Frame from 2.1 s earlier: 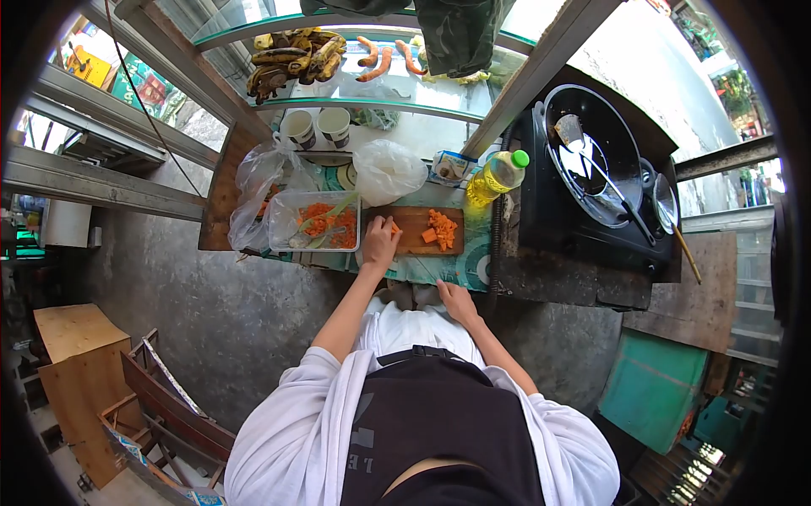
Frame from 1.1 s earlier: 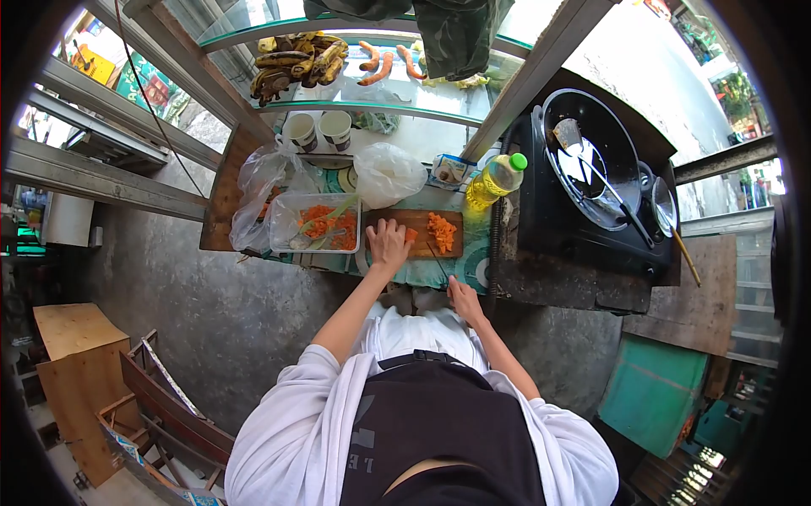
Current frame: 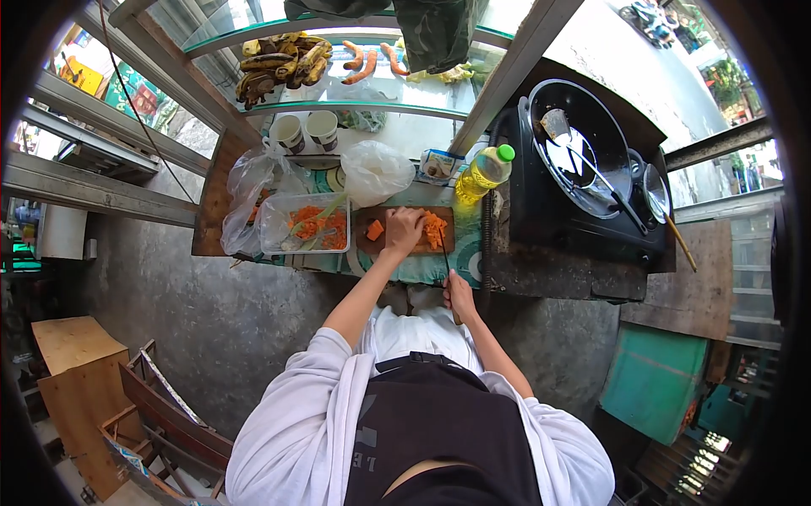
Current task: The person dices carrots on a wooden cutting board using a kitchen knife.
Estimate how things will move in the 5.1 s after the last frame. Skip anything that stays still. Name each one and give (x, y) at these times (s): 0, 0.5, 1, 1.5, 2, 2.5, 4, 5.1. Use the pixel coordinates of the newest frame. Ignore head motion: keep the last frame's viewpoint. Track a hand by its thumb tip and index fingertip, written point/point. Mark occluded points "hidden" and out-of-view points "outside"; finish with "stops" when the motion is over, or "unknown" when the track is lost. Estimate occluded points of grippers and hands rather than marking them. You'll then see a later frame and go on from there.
kitchen knife: (446, 259) (429, 265) (427, 264) (428, 263) (427, 262) (435, 278) (427, 260) (426, 258)
left hand: (424, 217)/(424, 214) (409, 248)/(404, 233) (410, 247)/(404, 235) (409, 247)/(404, 234) (412, 248)/(408, 231) (410, 242)/(412, 236) stops
right hand: (453, 270)/(445, 287) (435, 271)/(437, 285) (433, 270)/(435, 285) (433, 267)/(436, 281) (431, 265)/(435, 279) (444, 277)/(444, 292) (432, 265)/(431, 277) (430, 266)/(431, 277)

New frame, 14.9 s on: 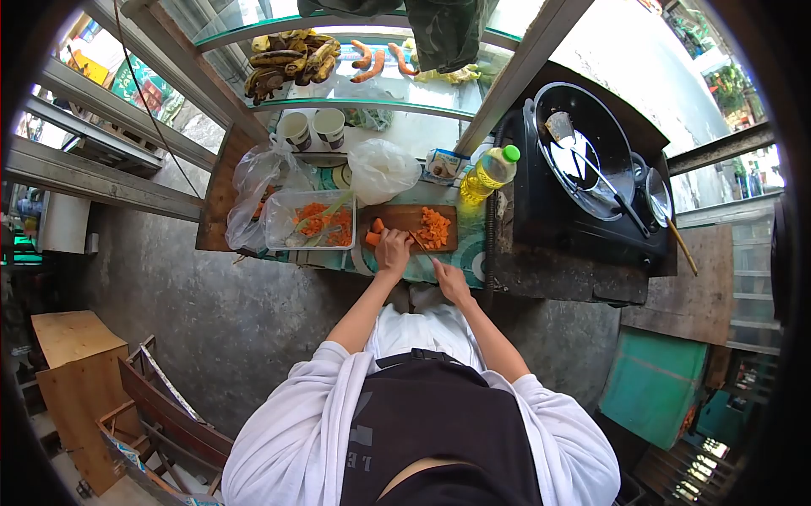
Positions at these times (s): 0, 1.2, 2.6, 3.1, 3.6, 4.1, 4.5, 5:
kitchen knife: (426, 253) (430, 258) (428, 254) (438, 251) (442, 250) (437, 261) (423, 260) (421, 262)
left hand: (410, 240)/(405, 234) (410, 240)/(409, 233) (411, 239)/(407, 233) (432, 240)/(424, 226) (424, 225)/(425, 220) (409, 235)/(405, 226) (409, 242)/(406, 233) (409, 241)/(407, 235)
right hand: (435, 260)/(437, 275) (438, 264)/(440, 281) (433, 255)/(431, 268) (440, 259)/(448, 266) (451, 265)/(457, 272) (441, 263)/(439, 275) (431, 266)/(429, 281) (428, 269)/(428, 282)

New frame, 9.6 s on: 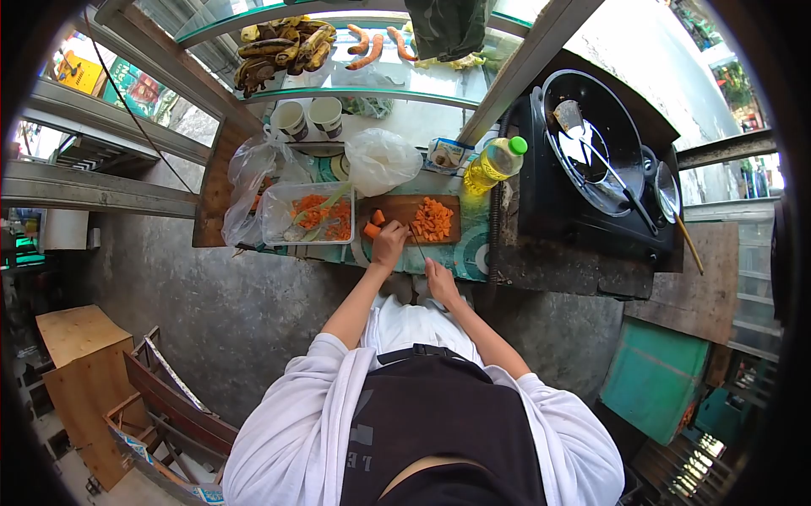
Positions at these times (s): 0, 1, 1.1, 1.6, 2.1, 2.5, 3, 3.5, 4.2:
kitchen knife: (422, 253) (434, 240) (439, 244) (429, 260) (433, 238) (431, 246) (436, 251) (447, 244) (423, 250)
carrot chunk: (378, 218) (378, 218) (378, 218) (389, 220) (400, 223) (409, 226) stops
left hand: (409, 232)/(407, 229) (419, 226)/(414, 220) (424, 225)/(419, 219) (386, 218)/(385, 213) (386, 223)/(384, 209) (408, 224)/(404, 216) (407, 238)/(402, 219) (434, 241)/(433, 223) (405, 234)/(401, 218)
right hand: (429, 259)/(426, 273) (443, 255)/(449, 261) (442, 253)/(449, 257) (434, 264)/(436, 270) (442, 246)/(439, 260) (441, 254)/(438, 270) (441, 256)/(443, 263) (453, 255)/(459, 257) (433, 261)/(431, 273)

